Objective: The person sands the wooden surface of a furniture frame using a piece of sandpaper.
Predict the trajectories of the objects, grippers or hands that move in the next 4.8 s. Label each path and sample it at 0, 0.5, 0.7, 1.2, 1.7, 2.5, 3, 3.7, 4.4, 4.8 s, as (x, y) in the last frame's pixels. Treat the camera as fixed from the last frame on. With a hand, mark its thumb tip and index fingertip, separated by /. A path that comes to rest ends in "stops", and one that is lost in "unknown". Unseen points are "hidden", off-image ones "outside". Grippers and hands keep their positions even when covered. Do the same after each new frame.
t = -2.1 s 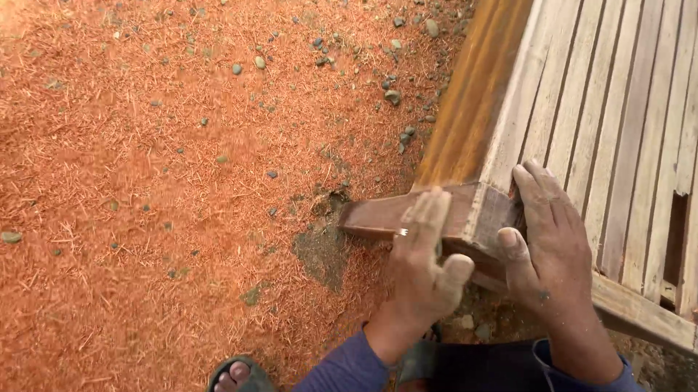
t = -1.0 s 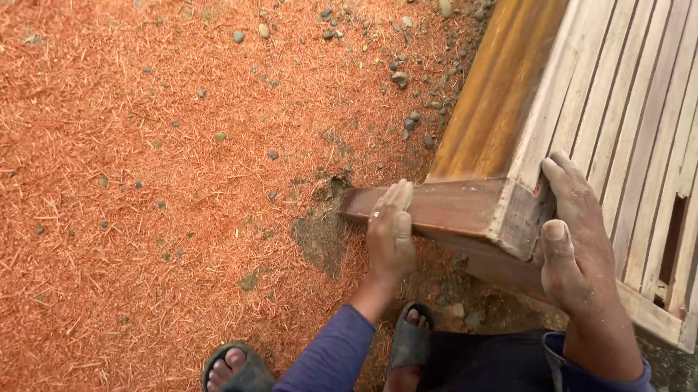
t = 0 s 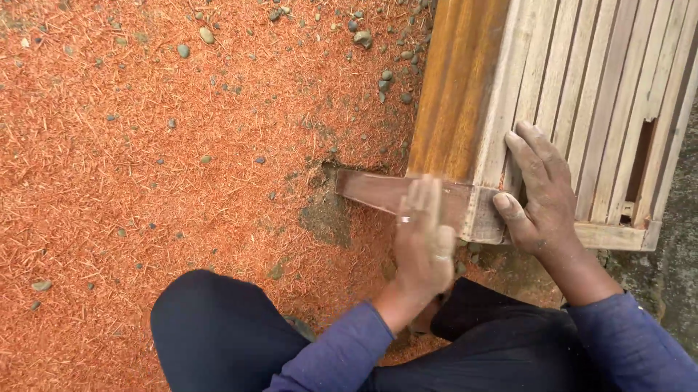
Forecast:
folded gray sandpaper: hidden (472, 221) (471, 226) (467, 236) (426, 200) (470, 223) (464, 209) (409, 216) (427, 218) (442, 206)
left hand: (440, 222)/(431, 181) (453, 235)/(441, 185) (414, 213)/(403, 179) (458, 243)/(445, 189) (455, 229)/(441, 179) (495, 240)/(465, 184) (467, 220)/(457, 176) (377, 193)/(408, 187) (417, 216)/(409, 187) (435, 212)/(430, 199)
right hand: (494, 195)/(513, 138) (501, 190)/(516, 135) (497, 191)/(516, 135) (497, 189)/(515, 133) (499, 191)/(517, 133) (498, 189)/(515, 133) (501, 190)/(515, 133) (458, 241)/(481, 180) (435, 268)/(431, 257) (494, 195)/(521, 143)

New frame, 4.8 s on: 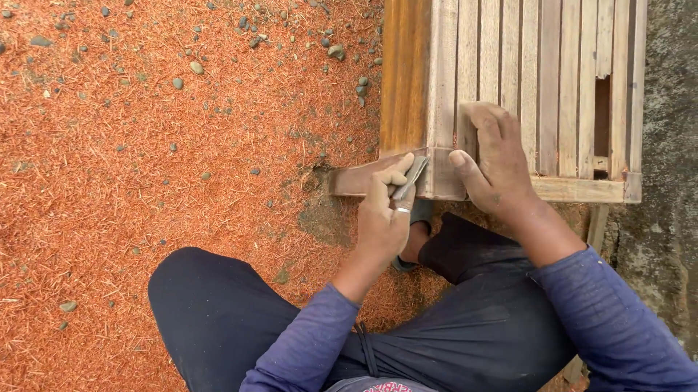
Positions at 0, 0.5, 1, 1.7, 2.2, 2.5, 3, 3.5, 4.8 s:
folded gray sandpaper: (410, 176) (423, 174) (431, 173) (426, 170) (409, 170) (404, 173) (402, 201) (421, 201) (382, 196)
left hand: (404, 183)/(398, 172) (416, 188)/(421, 156) (416, 188)/(423, 150) (409, 192)/(418, 149) (394, 191)/(398, 153) (401, 197)/(406, 164) (400, 215)/(404, 182) (405, 222)/(409, 187) (388, 209)/(383, 183)

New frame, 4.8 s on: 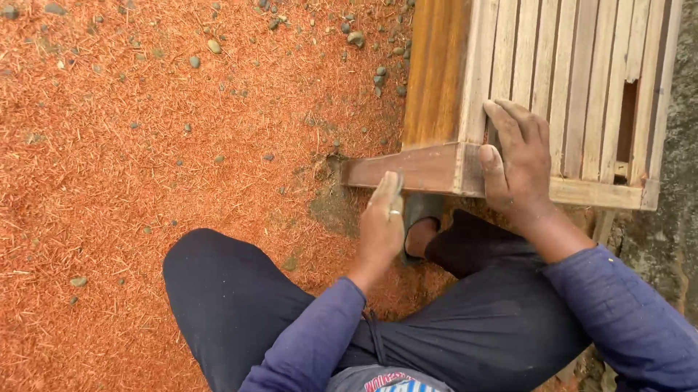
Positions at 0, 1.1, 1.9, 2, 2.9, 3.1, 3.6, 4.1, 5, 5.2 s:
folded gray sandpaper: (398, 184) (433, 173) (461, 171) (426, 170) (440, 188) (447, 184) (430, 186) (425, 188) (427, 188) (426, 194)
left hand: (404, 197)/(400, 170) (420, 185)/(418, 165) (446, 193)/(447, 170) (422, 187)/(423, 168) (444, 204)/(430, 181) (450, 202)/(433, 178) (446, 201)/(427, 179) (444, 203)/(426, 183) (450, 204)/(428, 187) (457, 209)/(441, 193)
right hand: (483, 142)/(493, 100) (481, 140)/(489, 101) (480, 138)/(491, 97) (479, 138)/(491, 93) (478, 107)/(443, 79) (468, 126)/(451, 130) (477, 136)/(458, 147) (478, 140)/(457, 154) (482, 141)/(456, 153) (481, 145)/(457, 157)

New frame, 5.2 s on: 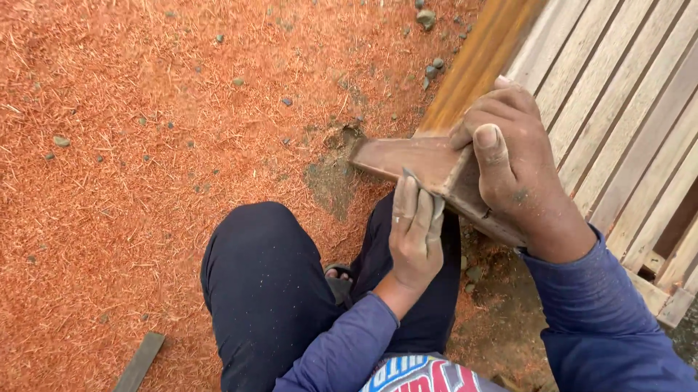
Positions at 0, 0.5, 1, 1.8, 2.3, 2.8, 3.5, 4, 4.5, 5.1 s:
folded gray sandpaper: (414, 183) (432, 192) (388, 168) (424, 179) (387, 162) (426, 179) (405, 173) (370, 162) (362, 150) (379, 133)
left hand: (441, 214)/(430, 188) (432, 211)/(421, 183) (399, 184)/(388, 160) (425, 206)/(410, 174) (392, 181)/(388, 158) (420, 202)/(408, 170) (406, 194)/(391, 167) (373, 167)/(369, 150) (363, 153)/(367, 142) (373, 135)/(377, 125)
right hand: (484, 120)/(460, 145) (484, 121)/(460, 144) (480, 121)/(461, 146) (475, 123)/(456, 147) (474, 127)/(458, 150) (473, 125)/(456, 149) (468, 127)/(450, 146) (475, 123)/(455, 146) (477, 112)/(462, 145) (497, 28)/(491, 7)

